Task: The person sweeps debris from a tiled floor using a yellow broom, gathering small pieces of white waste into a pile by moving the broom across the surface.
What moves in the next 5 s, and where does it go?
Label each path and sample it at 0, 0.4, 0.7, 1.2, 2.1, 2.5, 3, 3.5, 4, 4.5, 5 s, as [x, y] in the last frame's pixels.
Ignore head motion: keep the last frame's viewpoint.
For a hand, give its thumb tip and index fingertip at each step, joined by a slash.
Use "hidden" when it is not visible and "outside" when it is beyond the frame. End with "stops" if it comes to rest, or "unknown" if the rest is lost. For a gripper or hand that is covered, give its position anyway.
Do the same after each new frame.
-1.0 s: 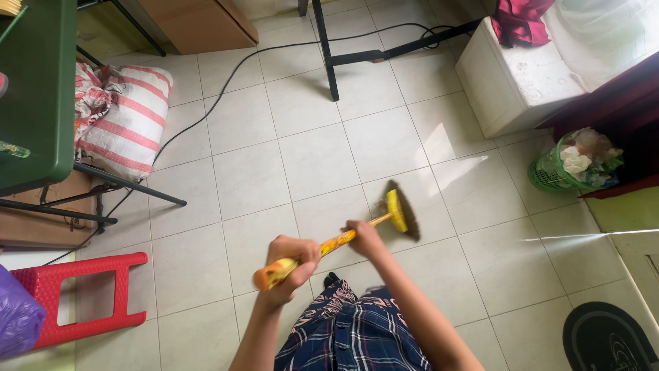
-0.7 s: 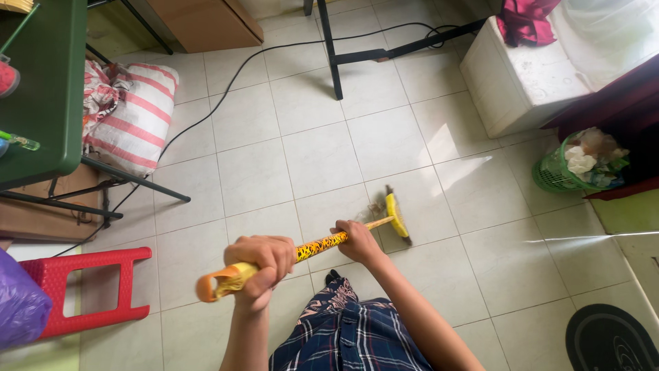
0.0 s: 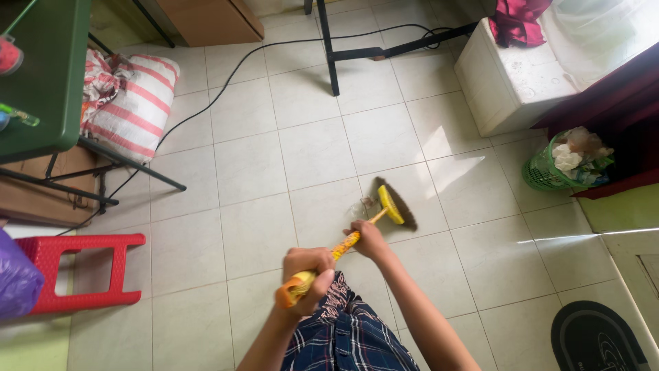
yellow broom: [350, 240] [313, 272] [338, 250] [297, 263] [271, 269] [230, 265] [251, 261] [200, 278] [230, 277] [222, 290] [253, 319]
crumpled white waste scrap: [366, 201] [352, 225] [285, 277] stops
left hand: [328, 274]/[317, 280] [255, 327]/[244, 328] [302, 298]/[292, 307] [251, 324]/[237, 325] [187, 287]/[182, 288] [122, 304]/[122, 308] [173, 291]/[166, 307] [58, 323]/[59, 335] [137, 323]/[130, 328] [92, 342]/[94, 347] outside
right hand: [346, 232]/[355, 235] [316, 261]/[324, 263] [341, 237]/[351, 239] [298, 251]/[314, 253] [293, 258]/[301, 264] [258, 248]/[267, 255] [278, 244]/[287, 245] [244, 264]/[242, 260] [265, 261]/[269, 260] [266, 266]/[269, 266] [287, 296]/[284, 291]

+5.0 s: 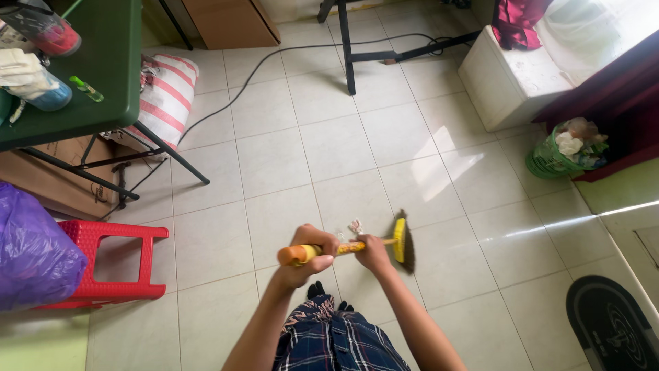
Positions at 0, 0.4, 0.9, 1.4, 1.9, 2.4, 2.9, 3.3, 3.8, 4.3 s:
yellow broom: [352, 247] [349, 250] [349, 262] [283, 247] [274, 218] [213, 229] [244, 226] [200, 231] [246, 237] [200, 232]
crumpled white waste scrap: [355, 227] [355, 227] [355, 227] hidden hidden hidden hidden [285, 237] [293, 222] hidden
left hand: [327, 262]/[315, 261] [307, 273]/[297, 272] [311, 280]/[301, 279] [215, 269]/[206, 268] [204, 227]/[199, 239] [114, 226]/[109, 242] [173, 241]/[167, 252] [98, 239]/[90, 252] [157, 211]/[154, 232] [93, 244]/[93, 249]
right hand: [356, 246]/[353, 242] [352, 239]/[360, 246] [355, 262]/[358, 261] [300, 250]/[301, 248] [304, 217]/[304, 216] [249, 234]/[247, 232] [265, 221]/[276, 223] [233, 231]/[238, 234] [274, 235]/[281, 243] [228, 227]/[239, 235]

